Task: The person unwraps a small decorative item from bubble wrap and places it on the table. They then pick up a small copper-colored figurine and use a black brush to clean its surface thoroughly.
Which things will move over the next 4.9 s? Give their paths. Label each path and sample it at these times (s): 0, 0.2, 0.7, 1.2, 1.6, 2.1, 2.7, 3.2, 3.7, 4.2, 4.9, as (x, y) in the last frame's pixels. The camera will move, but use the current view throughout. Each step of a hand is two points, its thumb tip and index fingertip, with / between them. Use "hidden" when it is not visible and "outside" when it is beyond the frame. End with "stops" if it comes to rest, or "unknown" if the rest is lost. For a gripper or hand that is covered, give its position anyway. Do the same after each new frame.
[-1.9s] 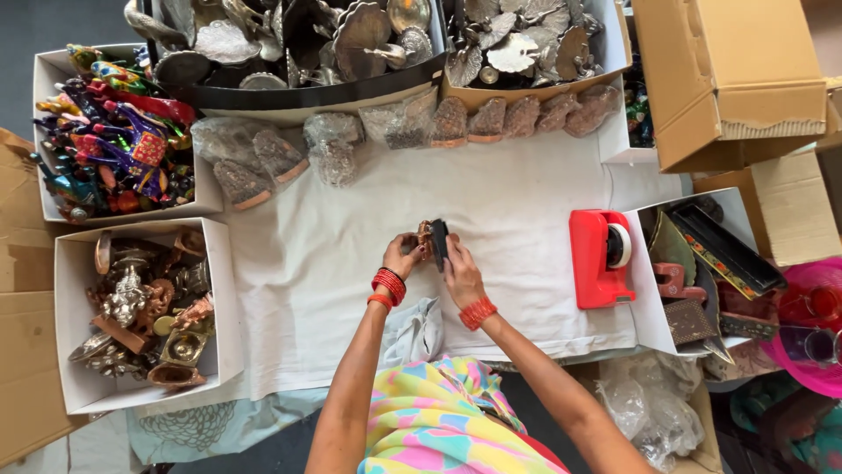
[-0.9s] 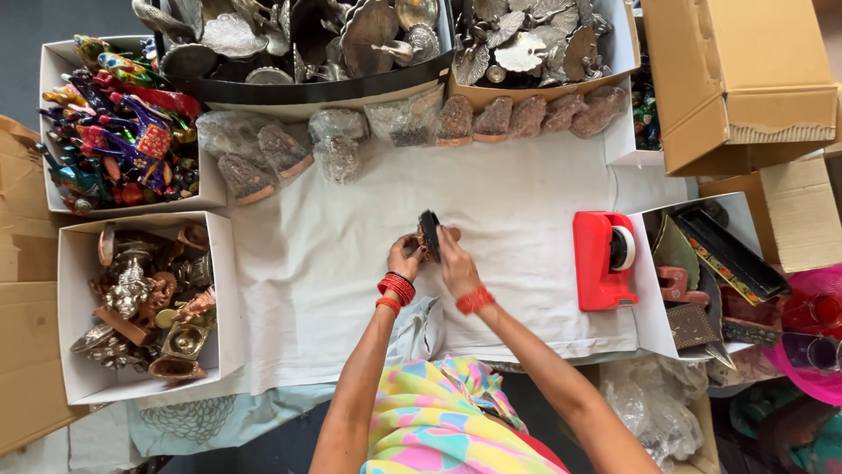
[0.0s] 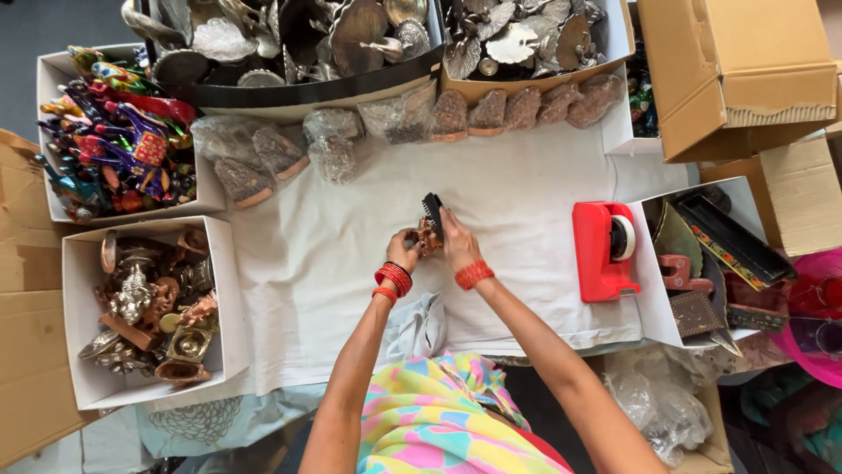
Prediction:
black brush: (434, 215) (432, 214) (425, 210) (428, 211) (446, 248) (447, 240) (446, 232) (424, 212) (420, 213) (448, 244) (442, 238)
left hand: (420, 243)/(414, 229) (419, 242)/(413, 229) (419, 243)/(412, 228) (419, 244)/(413, 230) (420, 244)/(414, 232) (421, 242)/(414, 231) (420, 244)/(413, 229) (418, 243)/(411, 229) (419, 244)/(415, 232) (429, 261)/(431, 233) (430, 259)/(427, 230)
right hand: (452, 232)/(443, 203) (448, 234)/(438, 209) (440, 223)/(431, 200) (447, 227)/(436, 200) (465, 271)/(455, 243) (466, 266)/(457, 237) (463, 256)/(456, 228) (440, 233)/(432, 205) (432, 232)/(427, 203) (471, 271)/(456, 244) (457, 263)/(445, 236)

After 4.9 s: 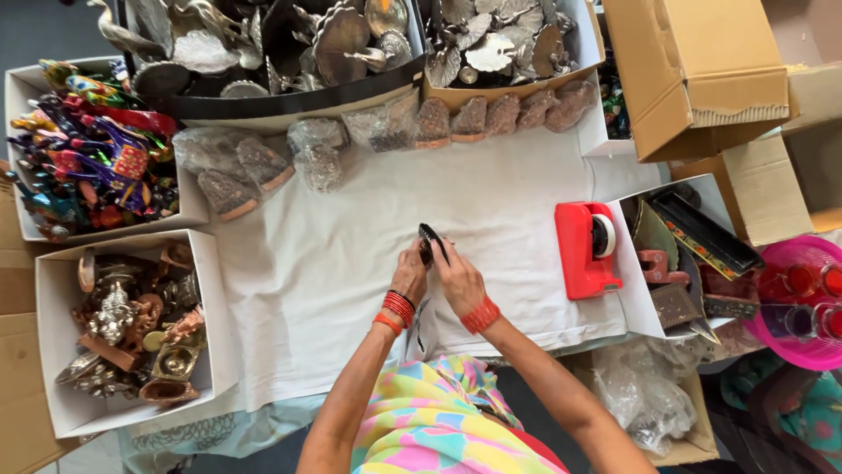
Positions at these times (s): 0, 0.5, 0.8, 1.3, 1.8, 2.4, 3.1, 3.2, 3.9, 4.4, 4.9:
small copper figurine: (425, 252) (432, 251) (419, 255) (428, 252) (428, 253) (420, 258) (409, 249) (410, 249) (408, 259) (415, 251) (418, 246)
black brush: (433, 241) (441, 271) (420, 236) (440, 232) (446, 253) (442, 260) (424, 238) (417, 222) (408, 239) (527, 204) (527, 204)
left hand: (420, 263)/(417, 235) (423, 265)/(408, 234) (421, 265)/(409, 237) (428, 270)/(416, 234) (427, 267)/(418, 240) (421, 268)/(410, 245) (401, 263)/(403, 240) (399, 263)/(400, 240) (403, 273)/(404, 252) (415, 265)/(398, 256) (414, 259)/(401, 243)
right hand: (448, 266)/(436, 239) (457, 295)/(442, 269) (433, 255)/(423, 230) (454, 251)/(445, 225) (465, 279)/(454, 253) (463, 285)/(453, 260) (445, 262)/(434, 233) (434, 243)/(426, 216) (433, 245)/(424, 224) (502, 263)/(518, 253) (422, 325)/(413, 300)

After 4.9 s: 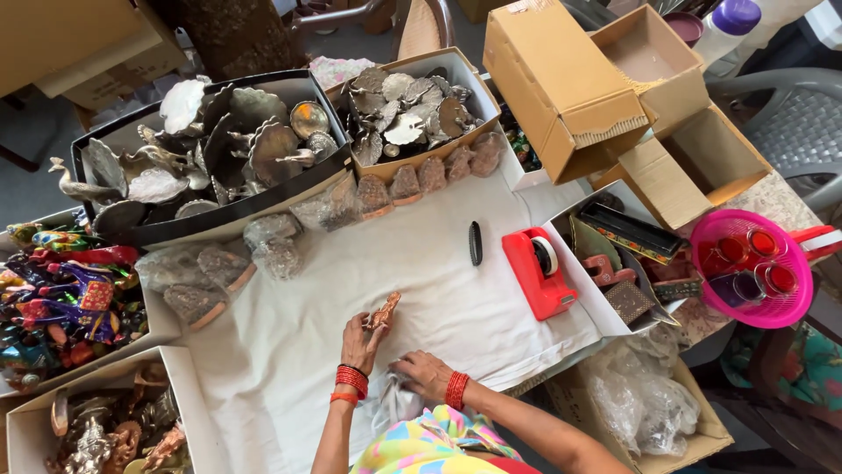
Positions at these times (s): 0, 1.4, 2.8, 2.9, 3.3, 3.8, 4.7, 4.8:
black brush: (475, 244) (415, 286) (389, 304) (396, 317) (379, 292) (369, 295) (392, 319) (390, 317)
right hand: (404, 388)/(389, 365) (424, 297)/(423, 274) (397, 322)/(394, 305) (406, 337)/(404, 321) (392, 307)/(382, 291) (383, 309)/(375, 297) (406, 338)/(394, 322) (409, 337)/(393, 317)

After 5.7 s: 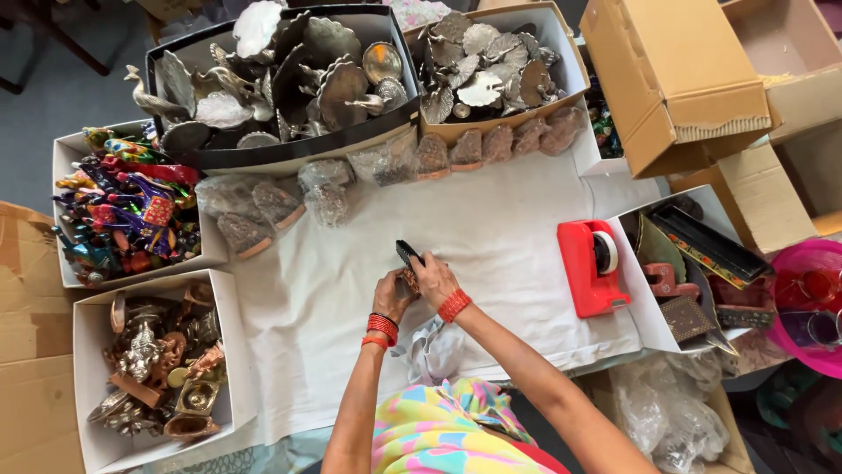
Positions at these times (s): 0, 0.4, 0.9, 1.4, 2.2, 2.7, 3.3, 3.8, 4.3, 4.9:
small copper figurine: (408, 279) (427, 275) (426, 276) (426, 273) (426, 278) (426, 274) (407, 279) (409, 289) (418, 286) (417, 273)
black brush: (409, 255) (418, 280) (421, 294) (410, 271) (422, 296) (410, 270) (414, 256) (412, 260) (423, 277) (425, 270)
left hand: (417, 294)/(403, 269) (416, 291)/(405, 271) (417, 295)/(394, 266) (417, 293)/(392, 268) (420, 295)/(394, 272) (421, 293)/(395, 272) (423, 297)/(397, 271) (419, 297)/(404, 277) (420, 294)/(416, 285) (410, 288)/(406, 276)
right hand: (421, 272)/(411, 256) (436, 308)/(421, 282) (437, 314)/(424, 292) (426, 293)/(415, 272) (439, 318)/(424, 297) (425, 289)/(413, 267) (424, 277)/(417, 253) (421, 281)/(414, 258) (442, 302)/(424, 274) (441, 292)/(426, 267)

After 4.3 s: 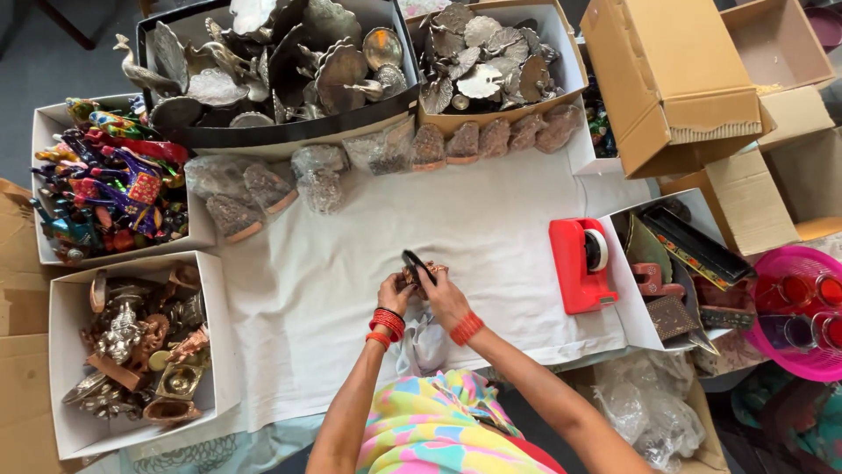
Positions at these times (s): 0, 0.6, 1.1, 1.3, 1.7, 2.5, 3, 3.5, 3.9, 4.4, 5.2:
black brush: (417, 267) (420, 260) (422, 272) (411, 251) (424, 269) (426, 285) (424, 260) (411, 253) (438, 274) (429, 262) (432, 269)
left hand: (412, 285)/(408, 276) (403, 279)/(399, 266) (406, 281)/(405, 270) (406, 280)/(406, 272) (405, 281)/(407, 270) (399, 284)/(404, 267) (404, 290)/(407, 274) (408, 291)/(413, 279) (404, 292)/(411, 275) (405, 290)/(410, 275) (433, 279)/(422, 286)
right hand: (435, 293)/(418, 264) (435, 283)/(421, 257) (438, 299)/(424, 271) (418, 270)/(413, 248) (437, 293)/(426, 266) (437, 311)/(428, 283) (434, 281)/(429, 258) (421, 266)/(417, 246) (451, 301)/(444, 275) (445, 288)/(435, 263) (447, 288)/(436, 266)

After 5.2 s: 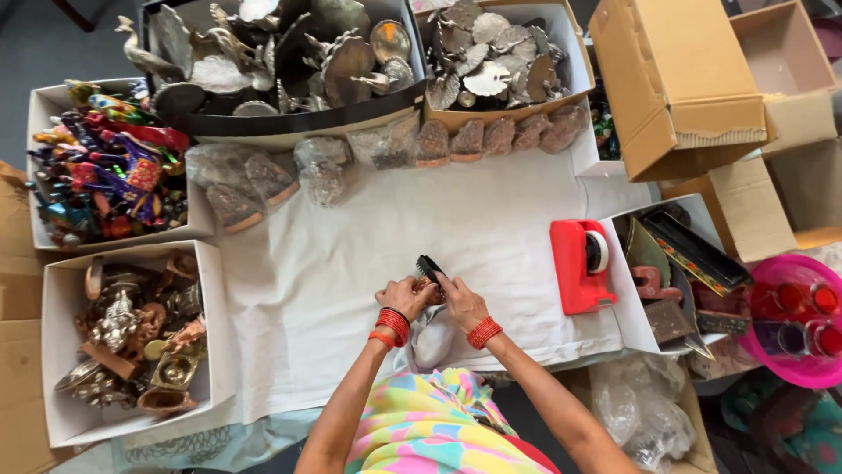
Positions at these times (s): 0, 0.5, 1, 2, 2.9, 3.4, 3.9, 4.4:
small copper figurine: (424, 287) (431, 274) (420, 269) (419, 265) (414, 264) (422, 265) (417, 264) (408, 271)
black brush: (432, 271) (441, 252) (431, 254) (448, 280) (426, 252) (449, 284) (444, 280) (419, 259)
left hand: (432, 282)/(421, 288) (422, 264)/(420, 273) (425, 276)/(422, 271) (413, 257)/(412, 261) (412, 258)/(414, 261) (410, 262)/(408, 265) (409, 260)/(411, 261) (408, 273)/(408, 273)
right hand: (447, 291)/(436, 269) (453, 274)/(450, 252) (437, 272)/(430, 247) (464, 301)/(450, 276) (439, 279)/(427, 253) (469, 303)/(450, 282) (468, 305)/(449, 280) (440, 284)/(425, 256)

